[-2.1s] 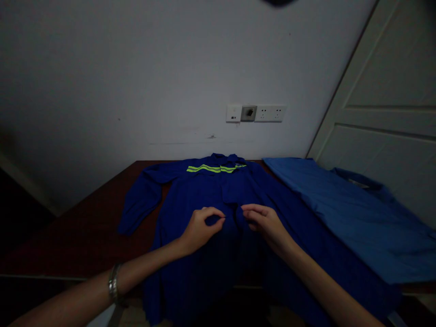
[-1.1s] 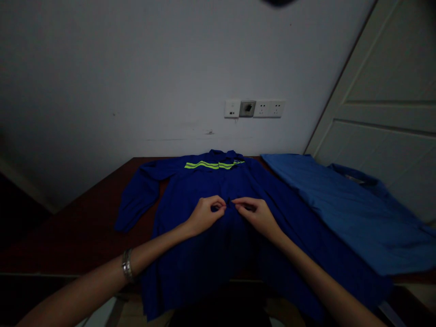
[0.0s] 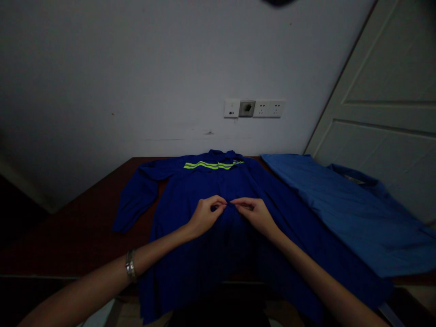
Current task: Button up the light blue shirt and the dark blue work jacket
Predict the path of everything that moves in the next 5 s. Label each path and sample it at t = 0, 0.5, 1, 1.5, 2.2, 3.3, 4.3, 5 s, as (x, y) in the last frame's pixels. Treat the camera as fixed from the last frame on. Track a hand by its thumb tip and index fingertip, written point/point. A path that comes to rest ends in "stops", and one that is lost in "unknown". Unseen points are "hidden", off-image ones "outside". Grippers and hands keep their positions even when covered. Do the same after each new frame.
left hand: (225, 206)/(228, 205) (225, 207)/(220, 205) (227, 207)/(221, 203) (227, 208)/(226, 208) (224, 207)/(225, 200) (225, 206)/(231, 205) (216, 195)/(219, 197) (228, 234)/(232, 229)
right hand: (236, 206)/(230, 204) (231, 208)/(228, 208) (232, 208)/(228, 209) (232, 208)/(231, 209) (236, 207)/(229, 206) (228, 206)/(232, 214) (232, 230)/(222, 224) (242, 207)/(236, 193)

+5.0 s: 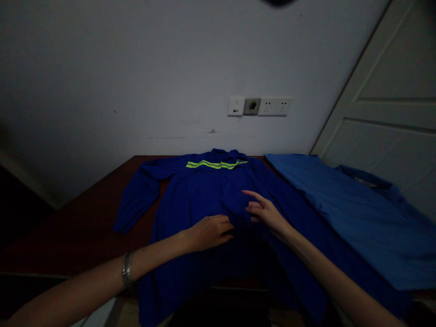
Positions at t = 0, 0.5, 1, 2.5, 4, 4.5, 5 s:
left hand: (231, 238)/(236, 233) (237, 236)/(239, 231) (235, 223)/(240, 222) (237, 220)/(232, 213) (234, 214)/(229, 216) (232, 214)/(229, 215) (232, 214)/(221, 208)
right hand: (247, 210)/(240, 195) (249, 211)/(246, 205) (253, 206)/(254, 204) (240, 214)/(240, 210) (247, 208)/(233, 212) (237, 216)/(232, 216) (238, 216)/(232, 214)

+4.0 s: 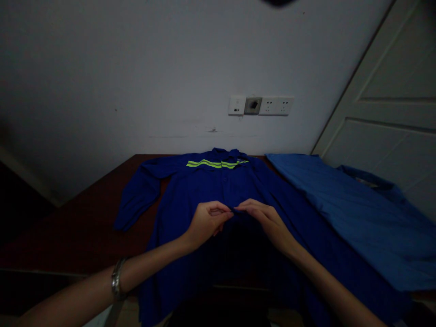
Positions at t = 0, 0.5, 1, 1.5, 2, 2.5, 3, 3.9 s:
dark blue work jacket with reflective stripes: (234, 227) (234, 227) (233, 227) (235, 227) (235, 226) (232, 226) (231, 227) (221, 212)
left hand: (234, 213)/(230, 215) (233, 214)/(229, 215) (233, 213)/(221, 208) (232, 210)/(219, 206) (231, 212)/(234, 209) (232, 211)/(237, 212) (234, 213)/(234, 214) (141, 195)/(140, 196)
right hand: (248, 207)/(234, 211) (237, 215)/(232, 215) (238, 215)/(232, 213) (238, 215)/(233, 215) (242, 214)/(233, 212) (245, 214)/(235, 215) (242, 222)/(235, 216) (232, 260)/(226, 261)

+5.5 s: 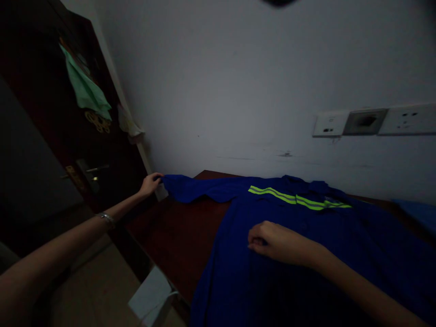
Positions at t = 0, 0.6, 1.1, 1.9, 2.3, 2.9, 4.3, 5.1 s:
right hand: (253, 247)/(253, 251) (286, 206)/(278, 208) (289, 217)/(290, 212) (290, 217)/(289, 211) (288, 221)/(290, 217) (300, 215)/(295, 209) (285, 225)/(282, 223) (291, 211)/(287, 211)

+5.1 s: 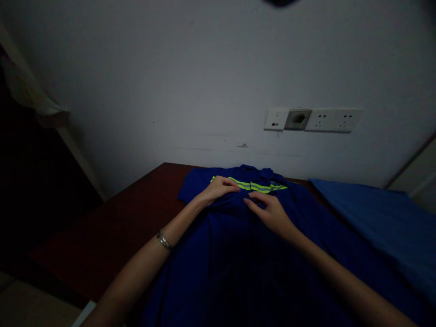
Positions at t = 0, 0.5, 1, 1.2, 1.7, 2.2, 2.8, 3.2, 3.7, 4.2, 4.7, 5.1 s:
left hand: (240, 190)/(240, 190) (241, 191)/(241, 191) (238, 200)/(242, 201) (242, 198)/(243, 199) (245, 199)/(244, 200) (243, 206)/(249, 199) (241, 201)/(249, 197) (243, 199)/(246, 195) (232, 207)/(231, 207) (230, 221)/(228, 222) (225, 220)/(224, 221) (222, 221)/(225, 218)
right hand: (246, 201)/(243, 201) (243, 206)/(242, 203) (248, 203)/(243, 201) (247, 203)/(243, 202) (249, 206)/(243, 203) (249, 203)/(244, 201) (248, 202)/(244, 199) (250, 192)/(245, 193) (240, 205)/(238, 204) (233, 215)/(230, 214) (233, 216)/(228, 217) (233, 217)/(227, 217)

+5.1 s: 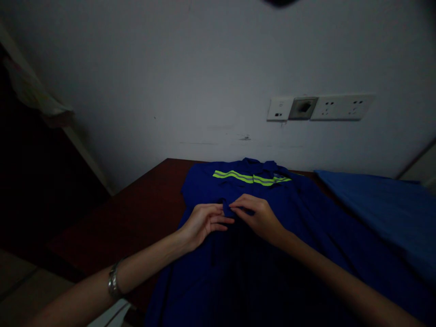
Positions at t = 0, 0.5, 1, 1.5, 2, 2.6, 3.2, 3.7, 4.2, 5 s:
left hand: (223, 213)/(226, 210) (221, 215)/(227, 208) (224, 206)/(226, 199) (228, 202)/(229, 204) (231, 203)/(231, 205) (231, 200)/(231, 201) (233, 198)/(233, 199) (236, 195)/(236, 197) (235, 196)/(236, 198) (235, 198)/(237, 205)
right hand: (234, 209)/(228, 209) (236, 215)/(224, 205) (237, 207)/(229, 201) (235, 209)/(230, 203) (234, 212)/(235, 209) (238, 206)/(236, 197) (239, 204)/(243, 196) (243, 202)/(236, 198) (239, 204)/(234, 200) (241, 202)/(237, 201)

